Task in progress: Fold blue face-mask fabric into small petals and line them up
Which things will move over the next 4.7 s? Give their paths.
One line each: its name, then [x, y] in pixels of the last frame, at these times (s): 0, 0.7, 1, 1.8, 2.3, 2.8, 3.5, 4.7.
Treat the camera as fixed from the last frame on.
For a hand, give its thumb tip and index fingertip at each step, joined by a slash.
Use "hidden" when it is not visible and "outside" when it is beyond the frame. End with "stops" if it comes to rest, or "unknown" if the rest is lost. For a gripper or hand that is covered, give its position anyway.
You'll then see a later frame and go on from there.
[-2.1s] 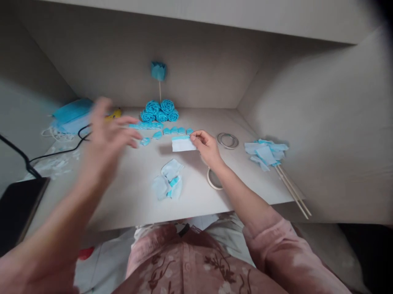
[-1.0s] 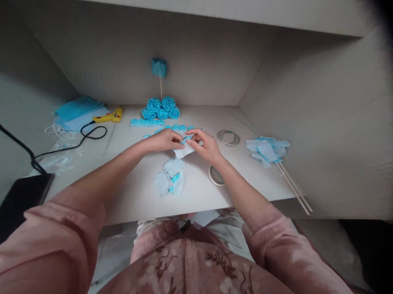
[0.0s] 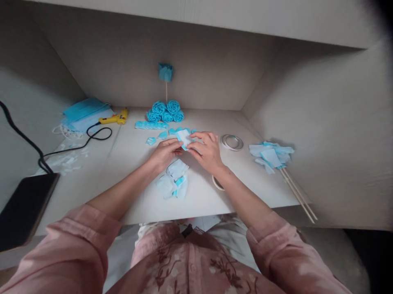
right hand: [188, 148]/[187, 148] [197, 145]/[193, 131] [194, 146]/[190, 144] [190, 145]/[190, 145] [189, 144]/[191, 144] [192, 143]/[191, 128] [191, 148]/[188, 148] [190, 145]/[188, 133]

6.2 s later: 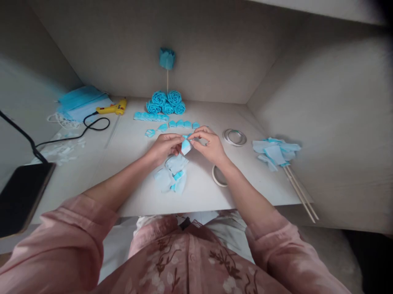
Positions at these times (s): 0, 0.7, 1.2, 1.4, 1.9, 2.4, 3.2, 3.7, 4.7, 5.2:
blue and white mask fabric piece: [185, 145] [190, 147] [189, 146] [187, 146] [185, 146] [186, 145] [185, 145] [186, 145] [189, 147] [183, 132]
left hand: [187, 139]/[185, 142] [191, 143]/[187, 148] [189, 141]/[185, 147] [187, 140]/[185, 145] [189, 138]/[185, 144] [185, 138]/[184, 141] [190, 138]/[186, 143] [186, 138]/[184, 142] [192, 142]/[185, 146] [182, 130]/[178, 136]
right hand: [191, 141]/[188, 141] [189, 140]/[189, 142] [192, 137]/[191, 137] [191, 141]/[189, 140] [191, 142]/[187, 141] [194, 134]/[191, 140] [188, 142]/[192, 146] [187, 143]/[192, 147] [191, 138]/[193, 142] [193, 139]/[189, 123]

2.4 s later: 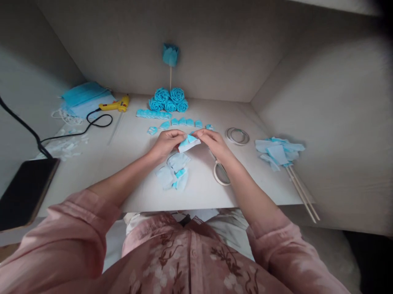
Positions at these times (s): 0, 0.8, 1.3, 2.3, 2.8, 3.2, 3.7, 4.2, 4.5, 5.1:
blue and white mask fabric piece: [189, 143] [188, 143] [189, 143] [192, 144] [186, 130] [189, 129] [190, 130] [192, 131] [190, 133] [191, 142]
left hand: [188, 136]/[187, 139] [193, 136]/[189, 141] [190, 136]/[187, 139] [195, 140]/[188, 144] [185, 128]/[181, 133] [188, 130]/[184, 135] [190, 134]/[186, 138] [192, 136]/[189, 139] [193, 138]/[188, 141] [194, 144]/[190, 146]
right hand: [197, 132]/[194, 138] [191, 140]/[194, 144] [190, 140]/[195, 145] [194, 136]/[196, 140] [195, 137]/[192, 120] [191, 137]/[189, 138] [194, 135]/[196, 137] [193, 136]/[192, 123] [193, 136]/[191, 124] [193, 136]/[192, 137]

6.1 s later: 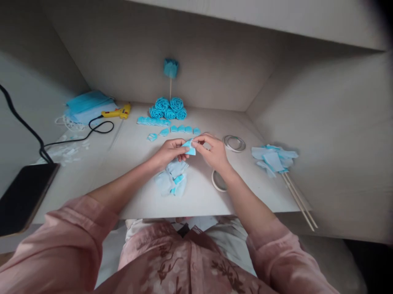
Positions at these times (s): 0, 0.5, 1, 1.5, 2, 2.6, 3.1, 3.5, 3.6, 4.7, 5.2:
right hand: [192, 141]/[191, 142] [196, 141]/[186, 142] [196, 140]/[187, 142] [198, 138]/[189, 137] [192, 141]/[195, 145] [192, 143]/[195, 147] [206, 131]/[202, 118] [199, 134]/[207, 115] [198, 135]/[206, 115] [197, 136]/[202, 115] [202, 133]/[200, 120]

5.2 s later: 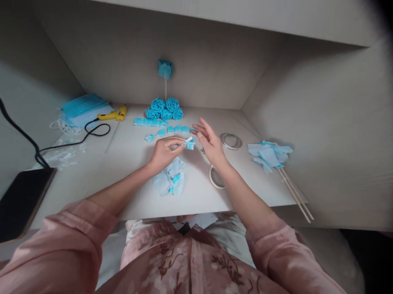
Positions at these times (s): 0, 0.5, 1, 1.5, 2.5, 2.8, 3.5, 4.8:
blue and white mask fabric piece: [189, 145] [186, 143] [182, 139] [183, 142] [185, 147] [188, 142] [187, 141] [189, 145]
small white tape strip: [189, 140] [202, 131] [186, 141] hidden hidden hidden hidden hidden
left hand: [186, 145]/[188, 146] [187, 143]/[184, 145] [183, 139]/[180, 140] [183, 143]/[180, 145] [185, 149]/[184, 151] [187, 141]/[187, 145] [187, 146]/[182, 149] [187, 146]/[184, 148]
right hand: [197, 133]/[195, 121] [204, 129]/[203, 133] [188, 142]/[190, 142] [187, 146]/[187, 147] [187, 149]/[182, 134] [192, 141]/[188, 127] [187, 145]/[185, 129] [192, 142]/[186, 133]

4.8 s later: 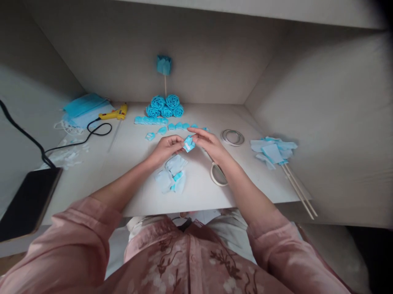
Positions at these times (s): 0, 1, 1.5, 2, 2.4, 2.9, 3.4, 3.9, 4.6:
small white tape strip: hidden hidden hidden hidden [208, 149] [216, 146] [190, 145] [188, 147] [188, 143]
left hand: [188, 145]/[184, 147] [182, 139]/[183, 144] [182, 140]/[181, 143] [182, 141]/[179, 139] [182, 138]/[180, 146] [184, 140]/[183, 149] [186, 143]/[184, 152] [187, 143]/[182, 154] [185, 140]/[185, 149]
right hand: [192, 140]/[187, 131] [191, 142]/[188, 130] [213, 120]/[211, 114] [218, 148]/[214, 146] [212, 151]/[209, 152] [219, 142]/[216, 146] [194, 144]/[193, 146] [193, 146]/[194, 150] [201, 140]/[195, 131]

